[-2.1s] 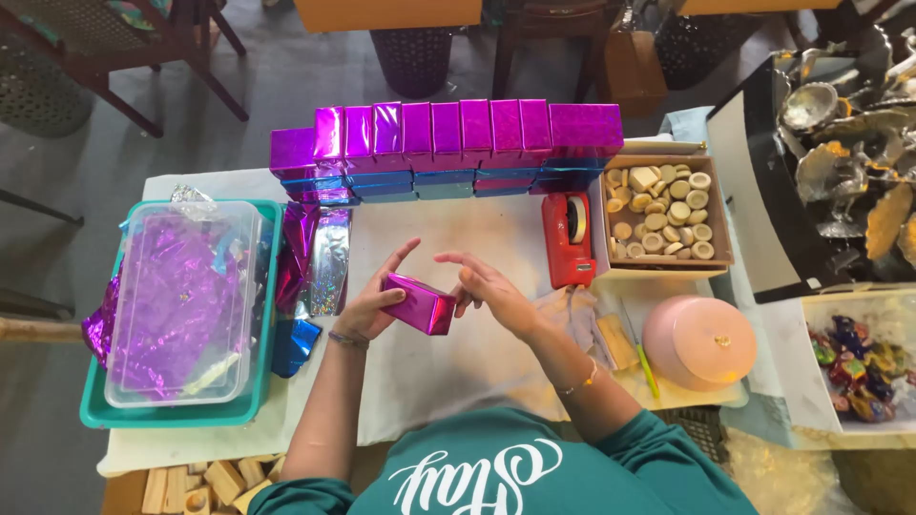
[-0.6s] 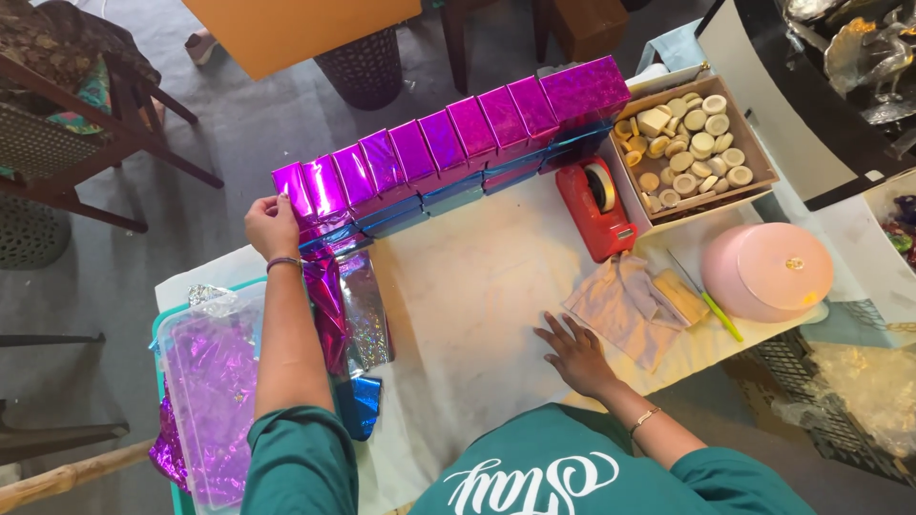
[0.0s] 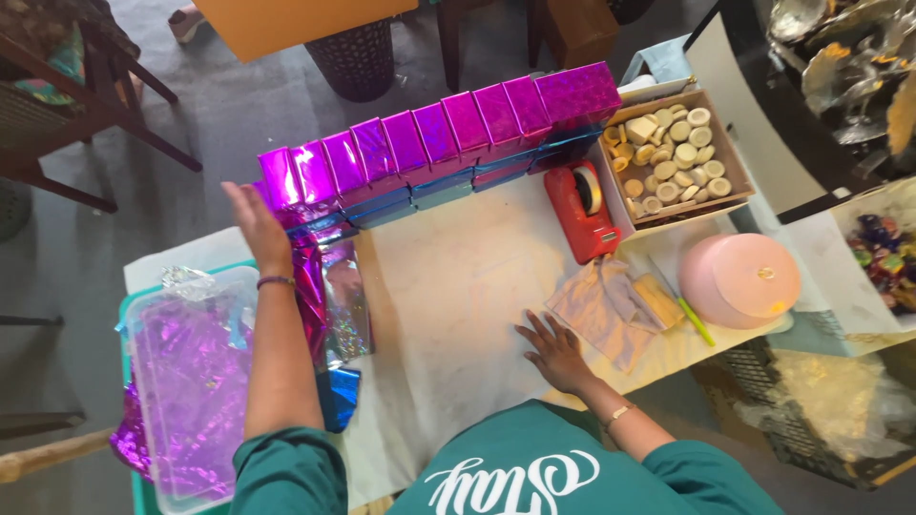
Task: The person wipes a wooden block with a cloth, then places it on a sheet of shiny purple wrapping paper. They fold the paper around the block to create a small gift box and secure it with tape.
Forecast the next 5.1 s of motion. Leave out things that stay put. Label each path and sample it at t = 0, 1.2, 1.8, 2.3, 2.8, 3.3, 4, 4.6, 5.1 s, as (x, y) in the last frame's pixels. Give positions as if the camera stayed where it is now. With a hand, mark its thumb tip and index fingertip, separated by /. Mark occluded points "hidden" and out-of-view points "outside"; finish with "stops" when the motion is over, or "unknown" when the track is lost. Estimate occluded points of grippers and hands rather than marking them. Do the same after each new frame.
pale pink cloth: (601, 310) (601, 288) (533, 314) (524, 313) (478, 355) (480, 347) (480, 309) (480, 310) (509, 290)
wooden block with swivel lid: (658, 302) (630, 263) (569, 287) (479, 303) (473, 315) (474, 316) (476, 319) (460, 296) (492, 306)
left hand: (253, 186)/(242, 178) (537, 403)/(529, 385) (534, 319)/(538, 324) (450, 310)/(471, 296) (462, 327)/(477, 306) (463, 326)/(465, 296) (469, 317)/(479, 293) (461, 299)/(484, 279) (506, 309)/(501, 278)
right hand: (528, 357)/(519, 328) (630, 298)/(656, 276) (580, 291)/(582, 268) (526, 340)/(526, 305) (477, 352)/(470, 327) (481, 347)/(463, 310) (502, 325)/(485, 290) (514, 333)/(509, 287) (531, 297)/(526, 254)

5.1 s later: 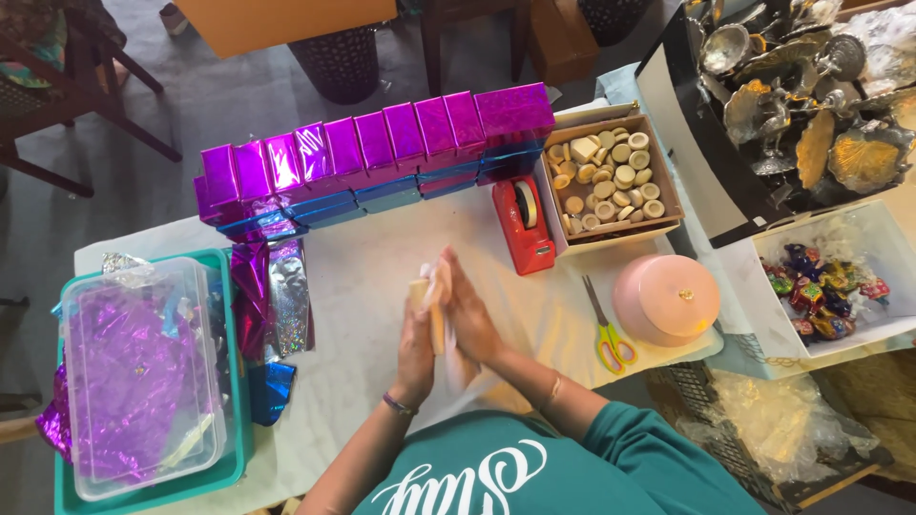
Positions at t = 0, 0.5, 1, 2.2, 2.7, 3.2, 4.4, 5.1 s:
pale pink cloth: (441, 293) (452, 322) (430, 296) (435, 298) (418, 296) (415, 309) (409, 330) (444, 322)
left hand: (419, 308)/(421, 280) (430, 313)/(442, 295) (425, 312)/(427, 290) (414, 319)/(423, 287) (416, 317)/(410, 287) (408, 314)/(416, 287) (412, 335)/(402, 300) (423, 326)/(419, 302)
right hand: (439, 298)/(442, 258) (438, 274)/(429, 276) (428, 283)/(419, 262) (430, 294)/(447, 246) (420, 296)/(422, 255) (416, 303)/(413, 265) (414, 324)/(409, 281) (447, 315)/(443, 311)

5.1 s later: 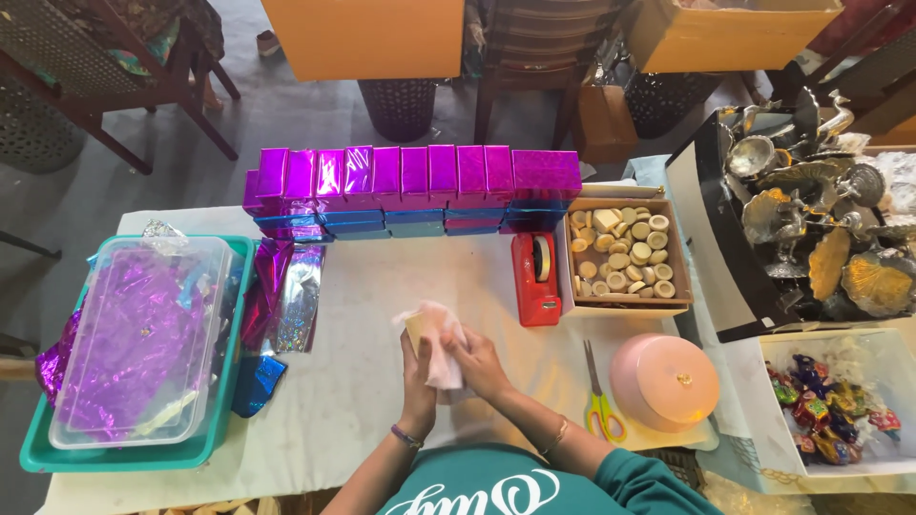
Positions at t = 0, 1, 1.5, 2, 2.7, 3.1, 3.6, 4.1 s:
pale pink cloth: (439, 343) (386, 327) (379, 310) (379, 329) (409, 316) (379, 345) (367, 336) (380, 321)
wooden block with swivel lid: (417, 332) (395, 357) (399, 355) (365, 328) (409, 358) (402, 356) (394, 354) (386, 352)
left hand: (418, 339)/(419, 318) (377, 336)/(391, 316) (376, 339)/(410, 338) (344, 325)/(381, 320) (417, 374)/(416, 351) (414, 367)/(408, 351) (408, 362)/(399, 351) (402, 350)/(391, 345)
right hand: (444, 336)/(440, 334) (406, 369)/(400, 327) (401, 315)/(392, 301) (394, 378)/(381, 348) (404, 303)/(419, 322) (366, 358)/(367, 347) (369, 351)/(367, 330) (393, 343)/(390, 319)

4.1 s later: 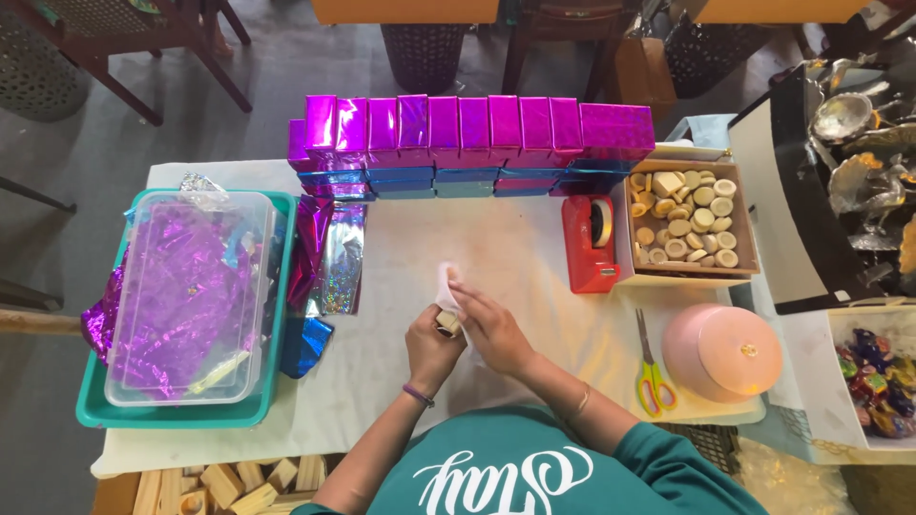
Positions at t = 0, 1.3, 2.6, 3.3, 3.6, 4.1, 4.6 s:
pale pink cloth: (448, 292) (437, 288) (464, 323) (454, 321) (457, 298) (483, 303) (444, 323)
wooden block with swivel lid: (448, 323) (419, 301) (438, 302) (421, 288) (432, 295) stops
left hand: (464, 322)/(453, 316) (418, 292)/(423, 284) (443, 293)/(450, 287) (423, 277)/(418, 268) (436, 281)/(431, 274) (434, 286)/(429, 278) (448, 298)/(431, 281)
right hand: (462, 315)/(457, 290) (446, 326)/(448, 288) (466, 311)/(473, 271) (458, 320)/(450, 278) (458, 321)/(461, 273) (521, 274)/(502, 275) (459, 310)/(454, 282)

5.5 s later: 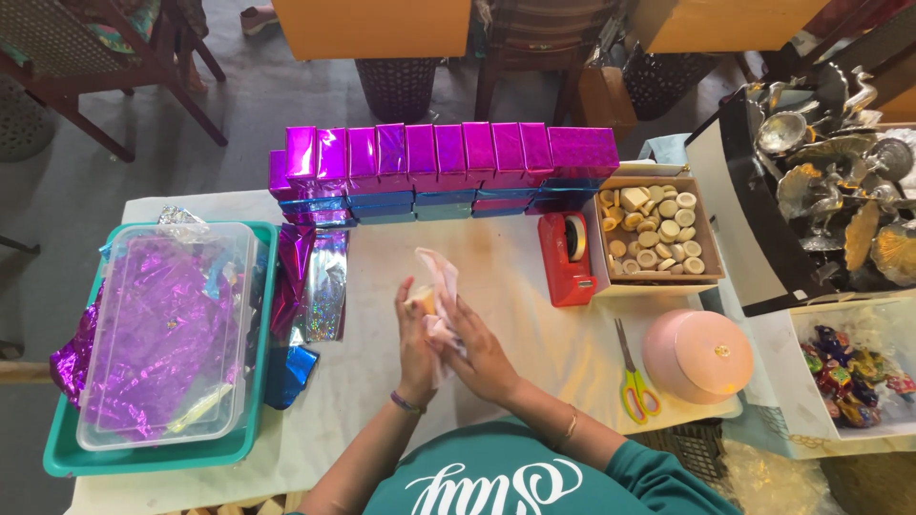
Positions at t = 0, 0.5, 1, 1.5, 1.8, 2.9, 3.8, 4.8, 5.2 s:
pale pink cloth: (441, 308) (423, 330) (439, 328) (448, 349) (461, 331) (484, 338) (483, 331) (467, 337) (495, 314)
wooden block with swivel lid: (424, 305) (435, 297) (447, 302) (434, 299) (437, 310) (470, 306) (465, 315) (434, 296) (440, 303)
left hand: (410, 302)/(413, 278) (404, 303)/(412, 285) (419, 306)/(430, 293) (423, 309)/(422, 287) (417, 308)/(425, 289) (470, 327)/(450, 295) (486, 319)/(472, 308) (449, 293)/(450, 300) (460, 298)/(456, 300)
right hand: (441, 347)/(444, 299) (444, 364)/(430, 333) (453, 362)/(444, 352) (457, 355)/(444, 332) (470, 346)/(460, 334) (476, 329)/(473, 330) (480, 341)/(467, 335) (469, 354)/(459, 346) (498, 307)/(487, 306)

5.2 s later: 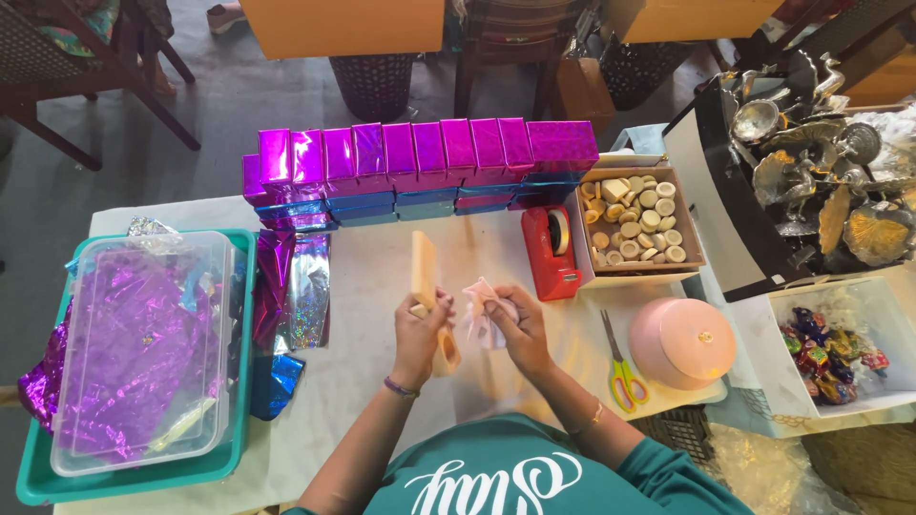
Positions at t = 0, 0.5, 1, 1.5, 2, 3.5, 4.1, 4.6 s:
pale pink cloth: (485, 312) (451, 358) (478, 333) (510, 286) (488, 333) (497, 339) (460, 372) (465, 364)
wooden block with swivel lid: (429, 303) (475, 364) (470, 365) (476, 355) (468, 359) (471, 366) (460, 387) (460, 385)
left hand: (449, 297)/(446, 299) (478, 370)/(484, 348) (486, 373)/(496, 362) (495, 362)/(499, 356) (483, 364)/(493, 357) (486, 376)/(492, 372) (477, 382)/(477, 371) (478, 373)/(486, 358)
right hand: (488, 305)/(477, 304) (464, 348)/(458, 337) (484, 321)/(486, 321) (513, 272)/(502, 279) (494, 310)/(490, 308) (494, 321)/(497, 321) (465, 349)/(475, 336) (460, 361)/(474, 343)

